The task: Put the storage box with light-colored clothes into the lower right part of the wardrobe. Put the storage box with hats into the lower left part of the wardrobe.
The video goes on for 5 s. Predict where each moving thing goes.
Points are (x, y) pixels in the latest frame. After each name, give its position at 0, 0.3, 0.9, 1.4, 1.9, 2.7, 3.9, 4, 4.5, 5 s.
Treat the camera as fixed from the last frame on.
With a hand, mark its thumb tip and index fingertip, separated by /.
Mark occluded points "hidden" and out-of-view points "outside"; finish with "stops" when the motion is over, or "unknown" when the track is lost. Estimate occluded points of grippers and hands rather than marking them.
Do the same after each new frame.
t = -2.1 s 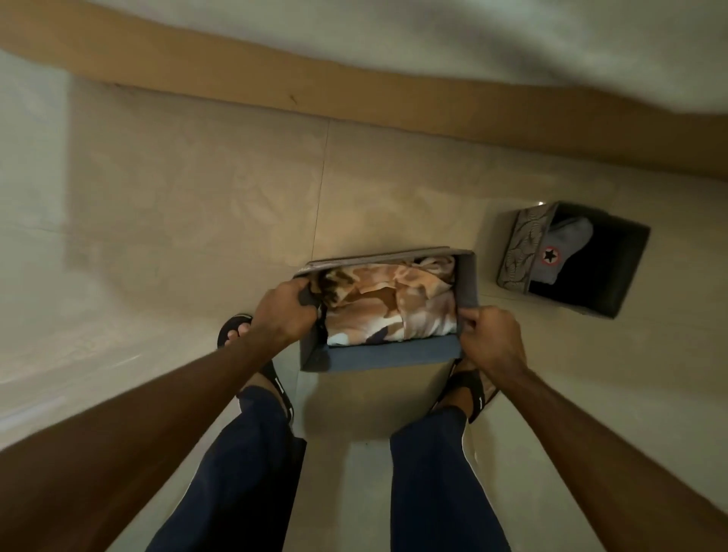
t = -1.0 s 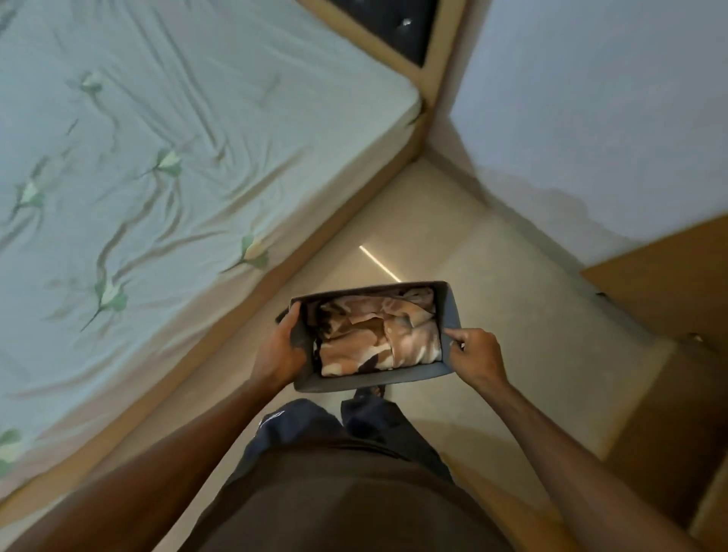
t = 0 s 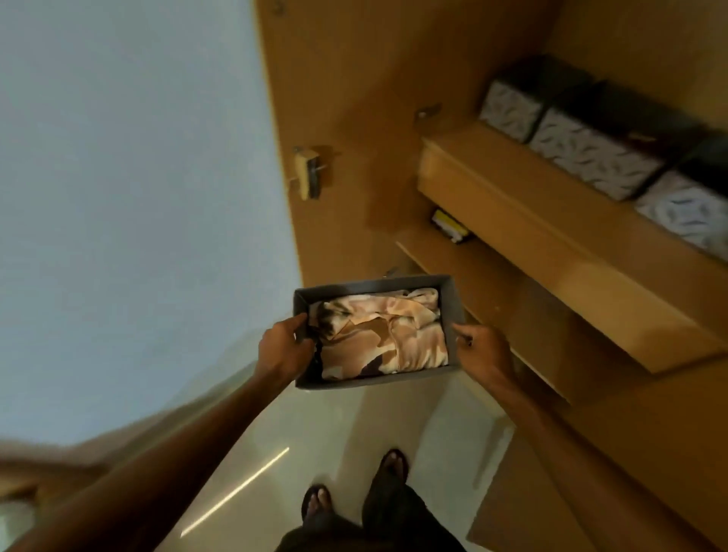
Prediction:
large patterned storage box with light-colored clothes: (379, 331) (488, 244) (690, 170) outside outside outside hidden hidden hidden hidden
left hand: (309, 340)/(309, 314) (408, 249)/(417, 238) (596, 179)/(584, 191) (626, 202)/(636, 198) (651, 218)/(649, 204) (622, 223)/(632, 208) (322, 454)/(317, 440) (296, 507)/(289, 491) outside outside
right hand: (460, 338)/(452, 325) (546, 288)/(540, 284) outside/(722, 267) outside outside (716, 281)/outside (376, 408)/(364, 389) (350, 441)/(335, 421) outside outside

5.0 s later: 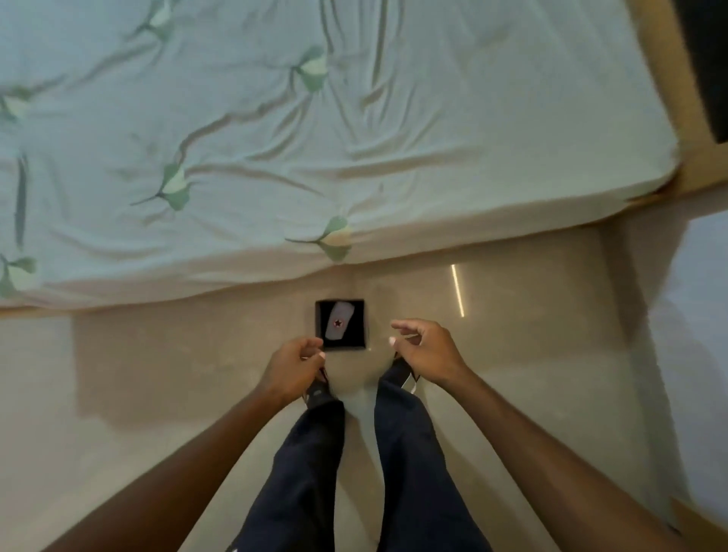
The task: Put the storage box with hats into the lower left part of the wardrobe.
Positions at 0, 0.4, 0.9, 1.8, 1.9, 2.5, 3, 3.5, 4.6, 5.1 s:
small patterned storage box with star-logo hat: (341, 324) (341, 324) (346, 327) (400, 348) (416, 358) (618, 449) outside outside hidden hidden
left hand: (322, 356)/(325, 346) (334, 346)/(333, 339) (341, 350)/(338, 345) (356, 360)/(368, 316) (369, 374)/(387, 323) (611, 493)/(653, 433) outside outside unknown
right hand: (390, 341)/(389, 324) (368, 320)/(369, 312) (354, 311)/(351, 307) (442, 394)/(441, 371) (464, 420)/(465, 395) outside outside outside unknown

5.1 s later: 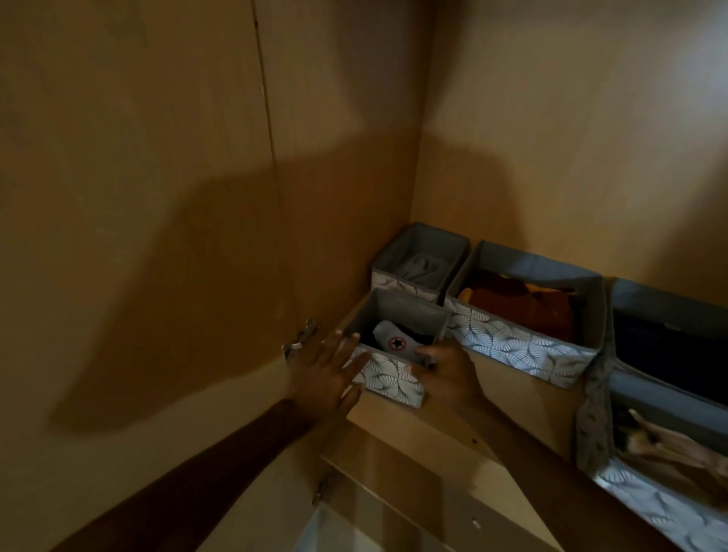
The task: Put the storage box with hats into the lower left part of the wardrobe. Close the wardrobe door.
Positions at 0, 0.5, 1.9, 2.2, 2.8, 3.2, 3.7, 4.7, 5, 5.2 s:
small patterned storage box with star-logo hat: (392, 346) (379, 336) (376, 327) stops
left hand: (360, 387)/(361, 360) (353, 369)/(350, 321) (378, 442)/(380, 424) (371, 530)/(371, 506) outside outside unknown
right hand: (408, 367)/(414, 348) (392, 360)/(388, 339) (437, 435)/(441, 401) (441, 524)/(436, 490) outside unknown

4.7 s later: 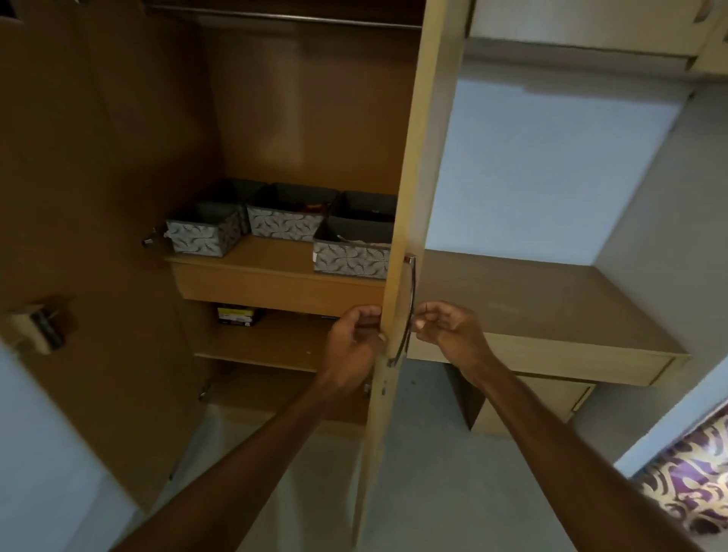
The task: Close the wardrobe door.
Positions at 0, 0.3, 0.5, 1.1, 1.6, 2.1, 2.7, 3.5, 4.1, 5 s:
wooden wardrobe door with handle and keyhole: (407, 250) (359, 215) (338, 196) (328, 171) (337, 159) (337, 164) (339, 147) stops
wooden wardrobe door with inner latch and poster: (80, 273) (80, 273) (80, 273) (80, 273) (80, 273) (80, 273) (80, 273) outside (86, 151) (180, 144)
left hand: (383, 336)/(386, 315) (304, 302)/(307, 282) (272, 275)/(276, 257) (244, 211)/(259, 214) (253, 187)/(271, 193) (260, 198)/(268, 197) (116, 257)/(117, 251) outside (150, 226)/(150, 221) (251, 195)/(249, 194)
right hand: (416, 325)/(413, 315) (333, 291)/(334, 285) (302, 272)/(297, 267) (277, 234)/(274, 231) (279, 213)/(278, 214) (281, 214)/(278, 210) (168, 256)/(166, 251) (42, 248)/(42, 239) (158, 221)/(166, 205) (265, 190)/(263, 161)

